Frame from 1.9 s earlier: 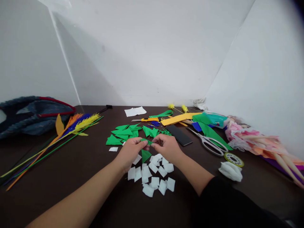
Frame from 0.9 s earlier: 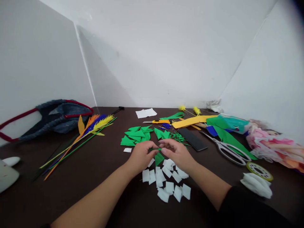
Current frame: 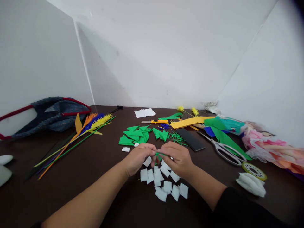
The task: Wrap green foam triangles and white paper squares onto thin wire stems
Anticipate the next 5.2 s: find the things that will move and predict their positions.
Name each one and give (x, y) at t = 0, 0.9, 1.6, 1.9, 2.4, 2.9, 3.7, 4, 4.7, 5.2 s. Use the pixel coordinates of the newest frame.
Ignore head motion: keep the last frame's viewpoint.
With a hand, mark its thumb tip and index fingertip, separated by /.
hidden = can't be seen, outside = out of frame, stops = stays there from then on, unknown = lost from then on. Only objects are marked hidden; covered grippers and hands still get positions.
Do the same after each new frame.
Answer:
green triangle twisted into a thin stem: (157, 155) (162, 147) (163, 150) (159, 152) (157, 150) (157, 152) (161, 150) (162, 148) (155, 152) (157, 152)
left hand: (156, 153)/(157, 158) (160, 149)/(160, 152) (159, 150)/(158, 154) (158, 151)/(157, 156) (155, 150)/(155, 152) (156, 154)/(155, 157) (161, 151)/(161, 155) (161, 149)/(161, 153) (157, 153)/(156, 154) (157, 150)/(159, 159)
right hand: (163, 154)/(156, 153) (164, 154)/(161, 145) (163, 155)/(159, 144) (162, 155)/(157, 151) (159, 151)/(158, 152) (160, 153)/(157, 155) (164, 149)/(164, 150) (166, 146)/(162, 142) (160, 150)/(160, 153) (160, 151)/(159, 154)

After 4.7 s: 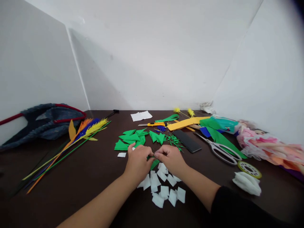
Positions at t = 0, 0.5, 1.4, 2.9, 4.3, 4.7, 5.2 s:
green triangle twisted into a thin stem: (151, 156) (152, 156) (154, 150) (154, 148) (155, 153) (157, 151) (158, 152)
left hand: (153, 158)/(152, 158) (153, 154)/(155, 163) (154, 154)/(150, 158) (152, 153)/(151, 157) (155, 154)/(153, 158) (157, 154)/(156, 159) (159, 155)/(158, 161)
right hand: (156, 154)/(156, 157) (156, 155)/(155, 159) (186, 152)/(182, 151) (160, 145)/(160, 145) (156, 146)/(160, 150) (160, 146)/(157, 145) (162, 142)/(164, 145)

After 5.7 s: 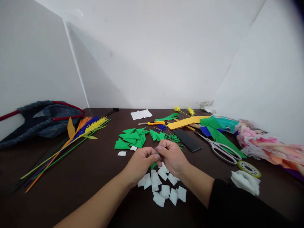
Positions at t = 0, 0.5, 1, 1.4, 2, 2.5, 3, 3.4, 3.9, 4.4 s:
green triangle twisted into a thin stem: (158, 153) (157, 153) (160, 152) (163, 154) (162, 151) (163, 152) (162, 153) (160, 153) (162, 153) (164, 153)
left hand: (160, 154)/(159, 162) (161, 154)/(161, 162) (161, 155)/(163, 164) (162, 161)/(161, 168) (162, 153)/(161, 159) (162, 157)/(160, 162) (160, 162)/(153, 164) (160, 155)/(157, 158) (161, 156)/(159, 159) (161, 159)/(160, 162)
right hand: (157, 148)/(163, 152) (158, 147)/(162, 150) (160, 146)/(165, 149) (162, 142)/(169, 146) (163, 145)/(163, 147) (162, 142)/(170, 147) (162, 140)/(171, 147) (158, 143)/(164, 150) (160, 145)/(165, 150) (162, 141)/(173, 148)

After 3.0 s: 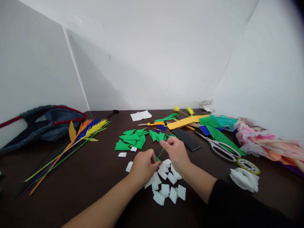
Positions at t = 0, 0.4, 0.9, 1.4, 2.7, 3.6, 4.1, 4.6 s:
green triangle twisted into a thin stem: (161, 153) (159, 153) (161, 152) (163, 152) (161, 152) (163, 150) (157, 148) (161, 153)
left hand: (159, 161)/(153, 164) (159, 155)/(156, 158) (160, 156)/(158, 159) (160, 159)/(159, 162) (162, 155)/(159, 161) (155, 164)/(151, 167) (160, 152)/(156, 158) (162, 155)/(157, 161)
right hand: (161, 140)/(169, 147) (157, 143)/(163, 150) (159, 145)/(164, 149) (161, 141)/(172, 147) (160, 144)/(167, 149) (164, 138)/(172, 145) (161, 140)/(159, 145) (160, 147)/(164, 149)

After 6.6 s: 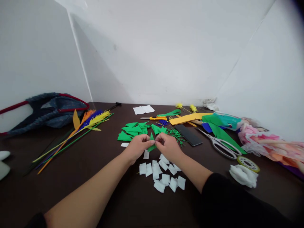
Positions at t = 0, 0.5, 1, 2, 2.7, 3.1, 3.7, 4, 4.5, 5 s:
green foam triangle: (152, 143) (139, 137) (157, 152) (157, 152) (157, 152) (157, 152) (157, 152) (159, 154) (163, 135) (160, 131)
white paper square: (146, 155) (150, 154) (162, 141) (159, 141) (154, 139) hidden hidden hidden (167, 133) (162, 135)
left hand: (154, 140)/(150, 144) (144, 136)/(139, 138) (151, 145)/(152, 141) (159, 140)/(158, 143) (157, 138)/(153, 145) (155, 138)/(153, 144) (153, 151)/(152, 148) (152, 155)/(151, 152) (156, 138)/(154, 131) (156, 135)/(153, 139)
right hand: (156, 142)/(157, 142) (148, 158)/(148, 156) (161, 140)/(163, 139) (158, 143)/(157, 142) (156, 141)/(151, 137) (156, 141)/(151, 140) (172, 124)/(173, 136) (167, 130)/(167, 131) (166, 135)/(165, 130) (163, 136)/(162, 134)

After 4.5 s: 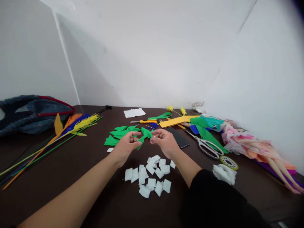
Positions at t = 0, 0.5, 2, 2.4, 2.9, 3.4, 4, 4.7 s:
green foam triangle: (142, 140) (137, 137) (133, 136) (137, 133) (144, 135) (143, 139) (140, 138) (134, 137)
white paper square: (152, 137) (148, 139) (143, 146) (143, 141) (146, 141) (147, 144) (145, 147) hidden
left hand: (143, 142)/(141, 135) (142, 139)/(140, 143) (143, 146)/(142, 148) (142, 140)/(140, 144) (147, 141)/(145, 143) (145, 143)/(141, 147) (144, 145)/(141, 150) (142, 147)/(143, 149)
right hand: (152, 138)/(152, 134) (149, 140)/(148, 138) (145, 147)/(145, 147) (145, 142)/(144, 141) (147, 143)/(148, 142) (147, 144)/(148, 143) (145, 148)/(148, 144) (145, 147)/(146, 147)

